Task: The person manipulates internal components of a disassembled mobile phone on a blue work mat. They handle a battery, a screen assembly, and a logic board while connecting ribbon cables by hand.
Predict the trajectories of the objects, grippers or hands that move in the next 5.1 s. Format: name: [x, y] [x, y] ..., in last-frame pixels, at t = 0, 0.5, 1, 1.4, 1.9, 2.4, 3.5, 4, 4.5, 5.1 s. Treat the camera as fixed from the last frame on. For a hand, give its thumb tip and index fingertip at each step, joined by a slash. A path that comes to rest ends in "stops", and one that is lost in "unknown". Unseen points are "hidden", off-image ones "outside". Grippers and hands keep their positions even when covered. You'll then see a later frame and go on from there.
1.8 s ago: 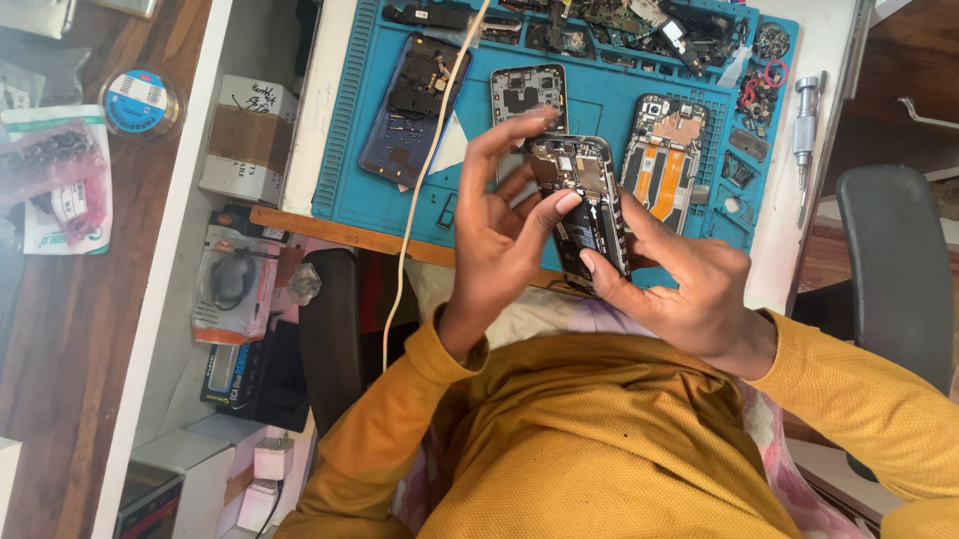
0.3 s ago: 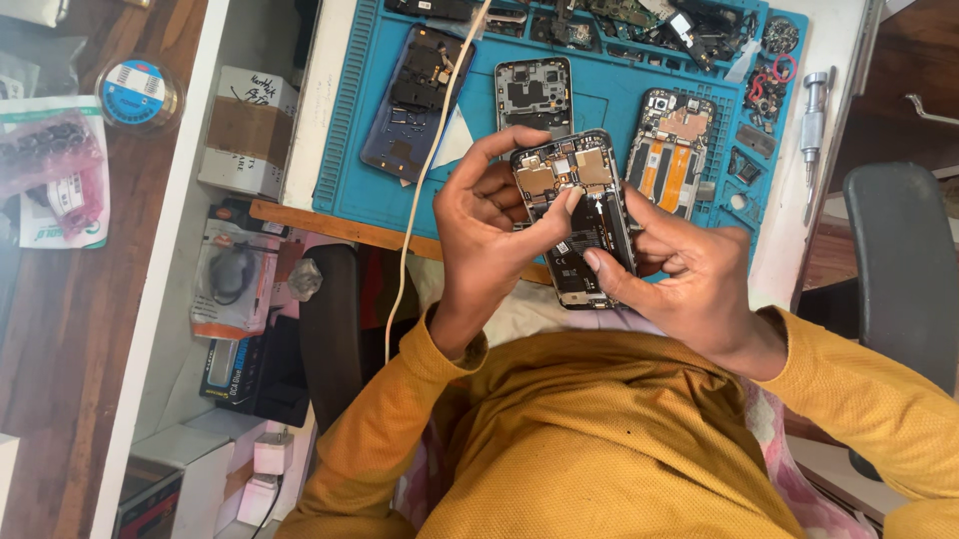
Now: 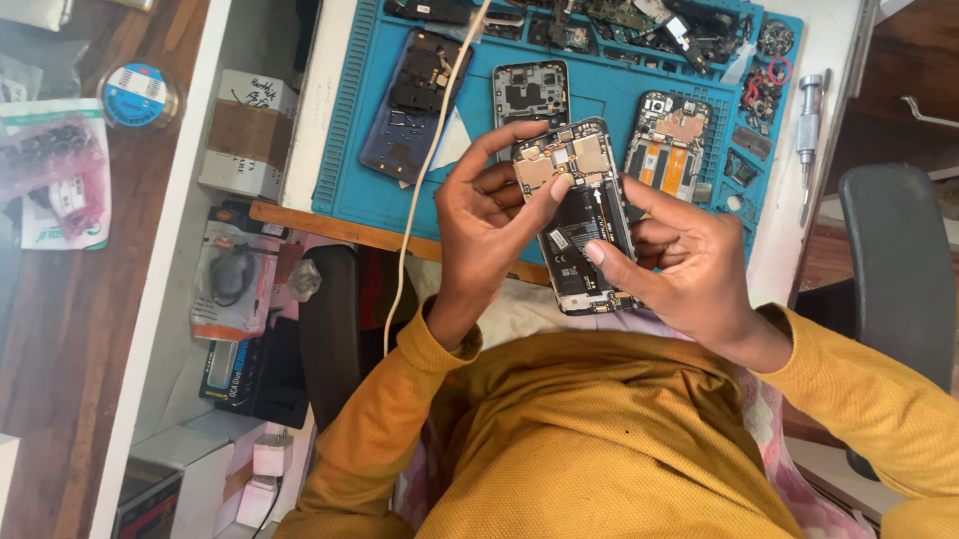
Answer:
opened phone with exposed battery and black screen: [578, 217] [572, 226] [573, 235] [579, 238] [578, 235] [547, 212] [544, 207] [541, 207] [540, 209] [573, 227]
left hand: [562, 184]/[540, 122] [565, 194]/[546, 135] [563, 202]/[548, 144] [561, 197]/[558, 139] [558, 193]/[555, 137] [535, 165]/[515, 117] [529, 164]/[517, 123] [529, 174]/[516, 126] [531, 176]/[513, 125] [527, 163]/[558, 137]
right hand: [599, 253]/[612, 170] [596, 261]/[606, 177] [596, 267]/[604, 186] [613, 223]/[591, 193] [618, 220]/[593, 193] [612, 273]/[578, 177] [604, 270]/[578, 164] [595, 273]/[574, 167] [595, 274]/[574, 167] [608, 237]/[580, 182]

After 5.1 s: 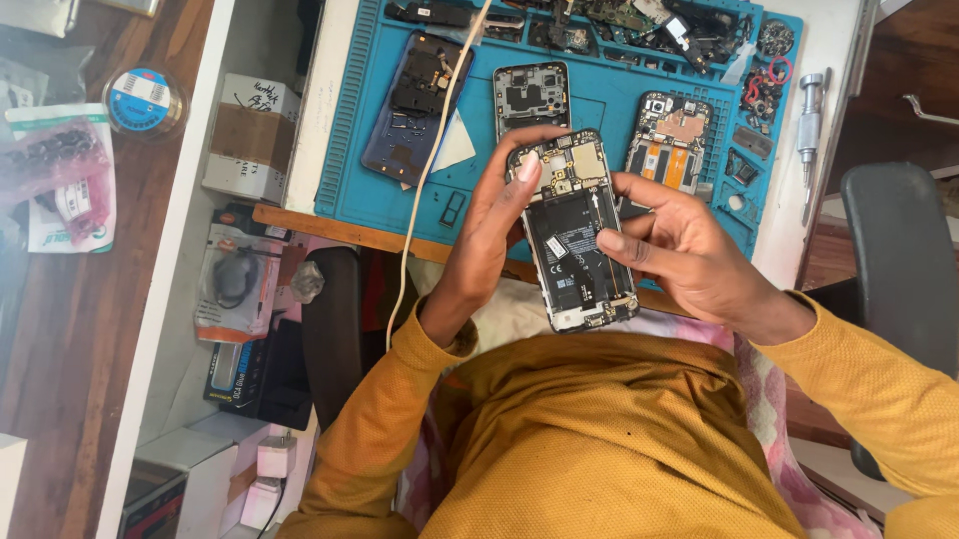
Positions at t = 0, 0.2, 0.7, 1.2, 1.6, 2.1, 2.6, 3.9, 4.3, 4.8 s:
opened phone with exposed battery and black screen: [574, 231] [569, 228] [584, 219] [578, 218] [579, 219] [618, 272] [618, 279] [563, 260] stops
left hand: [528, 167]/[559, 142] [542, 173]/[561, 127] [595, 232]/[593, 186] [566, 201]/[580, 189] [552, 188]/[580, 179] [598, 270]/[590, 224] [583, 268]/[576, 252] [581, 226]/[576, 218] stops
right hand: [609, 240]/[581, 186] [605, 237]/[579, 185] [615, 228]/[599, 187] [605, 228]/[588, 197] [607, 226]/[590, 199] [616, 230]/[580, 227] [611, 235]/[570, 242] [612, 265]/[602, 259] stops

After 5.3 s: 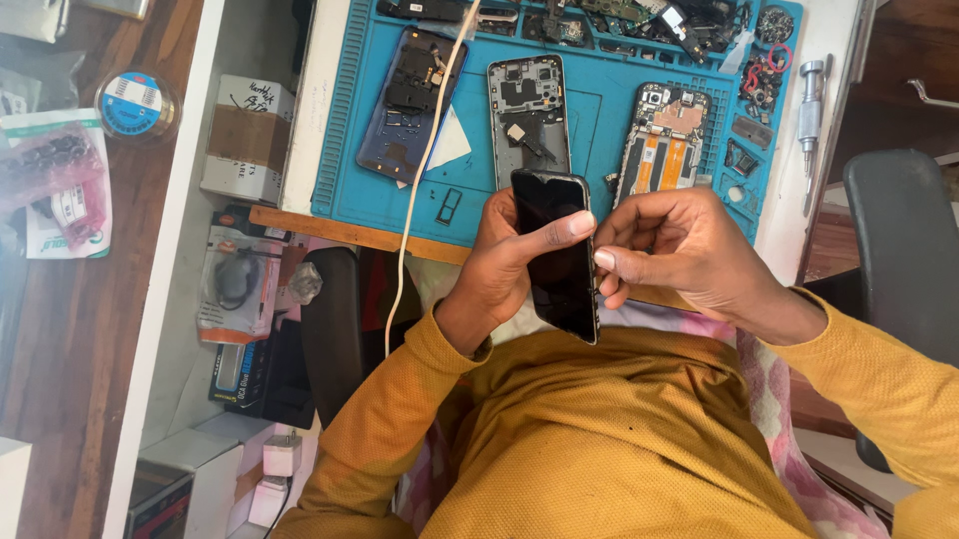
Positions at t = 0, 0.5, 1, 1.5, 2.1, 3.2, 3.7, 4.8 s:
opened phone with exposed battery and black screen: [557, 255] [555, 253] [558, 255] [556, 254] [560, 257] [560, 254] [560, 254] [565, 230]
left hand: [583, 225]/[570, 211] [582, 223]/[569, 208] [583, 224]/[572, 212] [586, 226]/[573, 212] [586, 229]/[575, 217] [587, 223]/[574, 211] [588, 223]/[574, 212] [548, 180]/[554, 147]
right hand: [607, 261]/[603, 256] [608, 257]/[603, 255] [610, 259]/[604, 257] [607, 258]/[606, 258] [609, 257]/[606, 260] [608, 255]/[606, 256] [610, 258]/[605, 256] [587, 266]/[579, 211]

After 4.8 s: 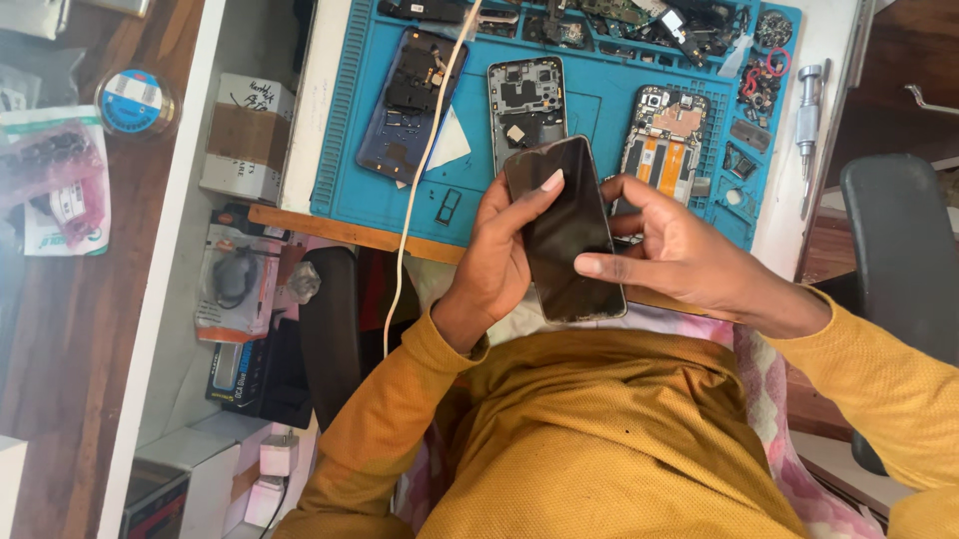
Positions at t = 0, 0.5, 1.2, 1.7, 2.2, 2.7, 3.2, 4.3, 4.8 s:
opened phone with exposed battery and black screen: [566, 229] [598, 196] [614, 198] [624, 202] [621, 206] [615, 209] [605, 221] [605, 233] [605, 231]
left hand: [550, 180]/[555, 148] [588, 210]/[567, 152] [591, 226]/[599, 203] [596, 227]/[612, 199] [596, 219]/[608, 197] [597, 225]/[604, 196] [583, 217]/[591, 200] [582, 235]/[596, 212] [582, 231]/[598, 211]
right hand: [588, 265]/[581, 211] [615, 228]/[617, 166] [616, 225]/[622, 155] [619, 221]/[632, 149] [616, 221]/[623, 154] [615, 223]/[619, 159] [608, 228]/[605, 182] stops

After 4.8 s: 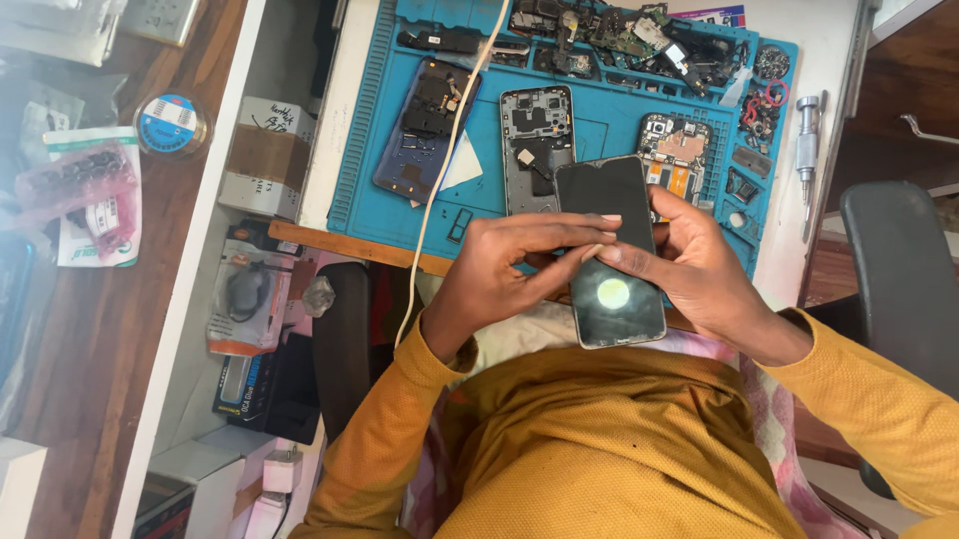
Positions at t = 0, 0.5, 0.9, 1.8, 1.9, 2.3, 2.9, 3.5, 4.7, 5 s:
opened phone with exposed battery and black screen: [611, 252] [609, 252] [611, 247] [608, 253] [609, 253] [606, 255] [605, 255] [629, 235] [521, 217] [477, 209]
left hand: [590, 252]/[605, 232] [590, 247]/[603, 231] [596, 259]/[605, 242] [591, 260]/[606, 243] [590, 259]/[606, 242] [584, 263]/[603, 244] [582, 263]/[600, 247] [584, 236]/[600, 172] [485, 175]/[574, 177] [425, 179]/[522, 120]
right hand: [610, 254]/[604, 207] [610, 258]/[602, 207] [616, 260]/[618, 219] [612, 258]/[605, 210] [613, 258]/[603, 208] [608, 260]/[602, 215] [608, 263]/[601, 218] [630, 237]/[625, 188] [650, 217]/[650, 169] [784, 119]/[767, 108]

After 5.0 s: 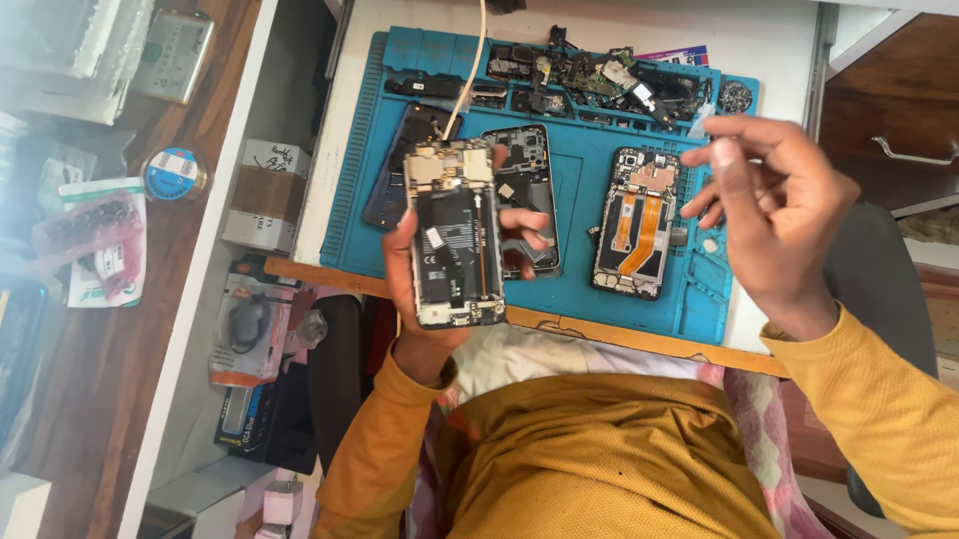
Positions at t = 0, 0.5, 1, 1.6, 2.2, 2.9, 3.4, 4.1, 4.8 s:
opened phone with exposed battery and black screen: [456, 235] [338, 197] [549, 267] [564, 295] [565, 295] [562, 285] [563, 284] [564, 283] [573, 281]
left hand: [405, 209]/[494, 154] [276, 184]/[325, 116] [561, 262]/[573, 224] [579, 276]/[591, 199] [572, 257]/[593, 226] [552, 241]/[577, 213] [568, 246]/[577, 221] [565, 250]/[573, 222] [578, 261]/[580, 217]
right hand: [723, 144]/[711, 135] [745, 140]/[726, 135] [600, 247]/[585, 239] [616, 238]/[601, 239] [608, 246]/[602, 242] [609, 243]/[596, 221] [594, 256]/[588, 216] [595, 251]/[586, 217] [597, 253]/[594, 225]

